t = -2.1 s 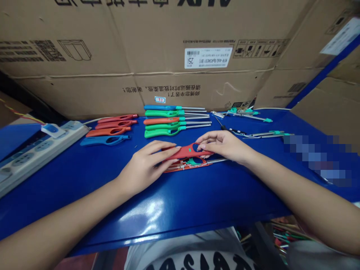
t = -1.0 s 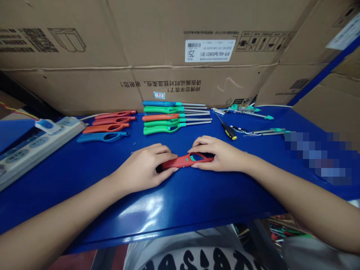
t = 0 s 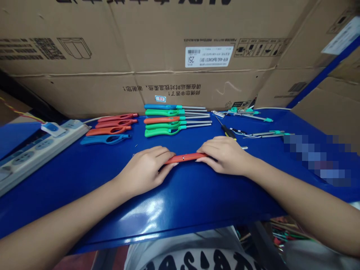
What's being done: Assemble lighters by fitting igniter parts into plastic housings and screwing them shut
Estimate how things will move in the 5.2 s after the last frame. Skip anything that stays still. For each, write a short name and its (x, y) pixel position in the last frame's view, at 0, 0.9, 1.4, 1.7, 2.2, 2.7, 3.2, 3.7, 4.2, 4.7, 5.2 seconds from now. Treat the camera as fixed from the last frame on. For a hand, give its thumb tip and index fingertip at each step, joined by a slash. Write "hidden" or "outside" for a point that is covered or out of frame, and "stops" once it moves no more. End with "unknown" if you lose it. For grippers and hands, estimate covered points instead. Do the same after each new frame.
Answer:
red utility lighter: (186, 158) (186, 161) (186, 160) (186, 163) (184, 153) (181, 158) (174, 146) (178, 162) (178, 158) (183, 164) (188, 161)
left hand: (175, 164)/(177, 160) (181, 169)/(177, 168) (180, 169)/(184, 155) (183, 173)/(185, 162) (176, 164)/(177, 154) (179, 165)/(179, 157) (170, 152)/(168, 149) (181, 154)/(175, 174) (177, 165)/(179, 160) (178, 171)/(179, 164) (177, 168)/(180, 158)
right hand: (197, 160)/(199, 156) (196, 162)/(198, 160) (201, 154)/(203, 159) (198, 162)/(193, 160) (203, 152)/(199, 149) (193, 159)/(191, 158) (211, 139)/(211, 135) (202, 153)/(199, 152) (199, 158)/(195, 156) (197, 165)/(196, 167) (212, 158)/(213, 155)

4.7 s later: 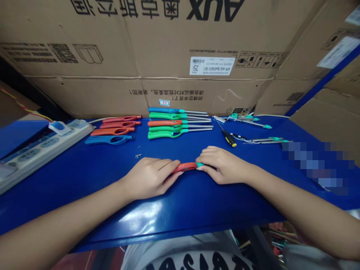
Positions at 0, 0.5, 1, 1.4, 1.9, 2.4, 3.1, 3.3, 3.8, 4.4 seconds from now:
red utility lighter: (184, 167) (190, 163) (191, 161) (191, 162) (194, 168) (194, 168) (200, 169) stops
black and yellow screwdriver: (229, 139) (229, 139) (229, 139) (228, 134) (154, 141) (144, 135) (197, 133) (199, 133) (201, 131) (195, 137)
small silver screw: hidden hidden hidden hidden hidden (142, 152) (177, 166) (178, 166) (180, 163) (182, 171)
left hand: (180, 172)/(181, 166) (179, 170)/(182, 160) (179, 167)/(184, 157) (175, 169)/(183, 159) (182, 177)/(187, 164) (186, 181)/(191, 169) (185, 172)/(186, 161) (183, 168)/(184, 164) (182, 167)/(184, 167) (185, 172)/(187, 175)
right hand: (198, 167)/(197, 169) (212, 161)/(214, 158) (209, 161)/(212, 154) (227, 137)/(227, 131) (174, 138)/(173, 137) (166, 126)/(170, 129) (206, 114)/(204, 128) (209, 113)/(205, 128) (209, 112)/(206, 127) (200, 121)/(204, 134)

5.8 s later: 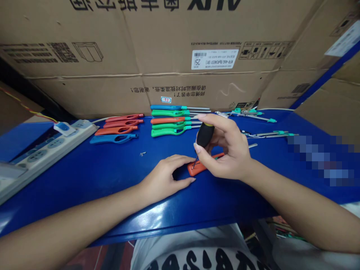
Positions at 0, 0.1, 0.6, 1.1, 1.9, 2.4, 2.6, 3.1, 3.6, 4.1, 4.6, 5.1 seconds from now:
black and yellow screwdriver: (204, 137) (204, 137) (199, 139) (198, 143) (208, 140) (201, 144) (196, 139) (205, 139) (201, 146) (197, 139) (196, 143) (207, 141)
right hand: (199, 150)/(199, 119) (198, 150)/(198, 120) (196, 152)/(191, 122) (189, 158)/(183, 133) (194, 151)/(192, 132) (201, 140)/(188, 127) (198, 141)/(182, 123) (193, 149)/(190, 131) (199, 142)/(189, 132) (206, 132)/(183, 124) (198, 144)/(181, 128) (194, 148)/(193, 135)

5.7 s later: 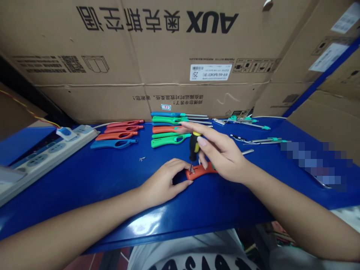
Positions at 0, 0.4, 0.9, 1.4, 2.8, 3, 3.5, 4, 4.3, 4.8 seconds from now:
red utility lighter: (202, 170) (201, 171) (202, 170) (200, 175) (199, 173) (188, 173) (172, 138) (172, 127) (177, 127) (177, 127)
black and yellow screwdriver: (195, 146) (192, 149) (191, 147) (198, 154) (219, 148) (235, 115) (239, 124) (226, 134) (223, 134) (221, 136)
left hand: (192, 181)/(194, 174) (191, 181)/(195, 173) (192, 181)/(193, 173) (192, 180)/(195, 171) (186, 182)/(191, 173) (171, 179)/(174, 173) (164, 141)/(166, 140) (165, 126)/(166, 125) (172, 145)/(174, 127) (166, 142)/(173, 127)
right hand: (201, 141)/(181, 128) (196, 147)/(178, 134) (198, 141)/(180, 134) (186, 160)/(187, 152) (197, 150)/(203, 142) (224, 117)/(227, 111) (231, 124)/(233, 123) (222, 138)/(225, 135) (219, 138)/(223, 136) (215, 138)/(218, 135)

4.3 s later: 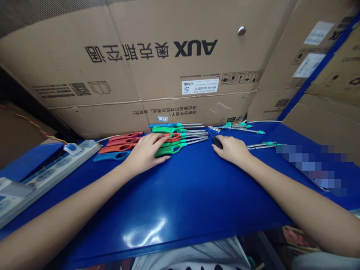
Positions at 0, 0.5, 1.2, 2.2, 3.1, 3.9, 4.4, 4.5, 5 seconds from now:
blue lighter housing half: (111, 156) (111, 156) (128, 153) (203, 182) (196, 175) (195, 181) (188, 177) stops
blue lighter housing half: hidden hidden hidden (202, 179) (189, 167) (182, 162) stops
metal igniter tube with wires and green collar: (262, 146) (262, 146) hidden hidden hidden (254, 146) (249, 141) (248, 138) (249, 144)
left hand: (169, 155)/(170, 137) (163, 152)/(169, 137) (132, 156)/(126, 153) (191, 187)/(194, 189) (177, 174)/(178, 158) (187, 190)/(185, 182) (178, 183)/(179, 177) (176, 182)/(177, 176) (176, 181)/(176, 175)
right hand: (214, 145)/(218, 143) (210, 145)/(214, 142) (215, 135)/(219, 132) (201, 186)/(199, 184) (208, 175)/(217, 175) (262, 145)/(252, 143) (252, 141)/(249, 140) (251, 139)/(248, 137) (250, 143)/(245, 137)

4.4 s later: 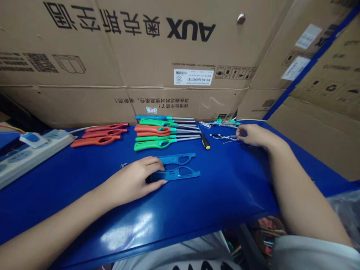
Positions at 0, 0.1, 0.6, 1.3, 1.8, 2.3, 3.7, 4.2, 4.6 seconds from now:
blue lighter housing half: (176, 175) (175, 173) (174, 173) (174, 173) (174, 173) (167, 176) (172, 174) stops
metal igniter tube with wires and green collar: (237, 138) (237, 135) (237, 141) (239, 136) (237, 129) (219, 138) (193, 169) (192, 172) (190, 172)
left hand: (165, 180)/(167, 173) (163, 180)/(165, 173) (163, 178)/(163, 172) (162, 179)/(163, 172) (162, 178)/(164, 172) (163, 170)/(164, 146) (163, 172)/(170, 170) stops
right hand: (240, 139)/(237, 137) (240, 136)/(237, 134) (238, 140)/(234, 135) (240, 136)/(236, 132) (237, 133)/(235, 133) (198, 150)/(193, 144) (195, 171)/(194, 171) (196, 174)/(198, 175) (196, 173)/(198, 176)

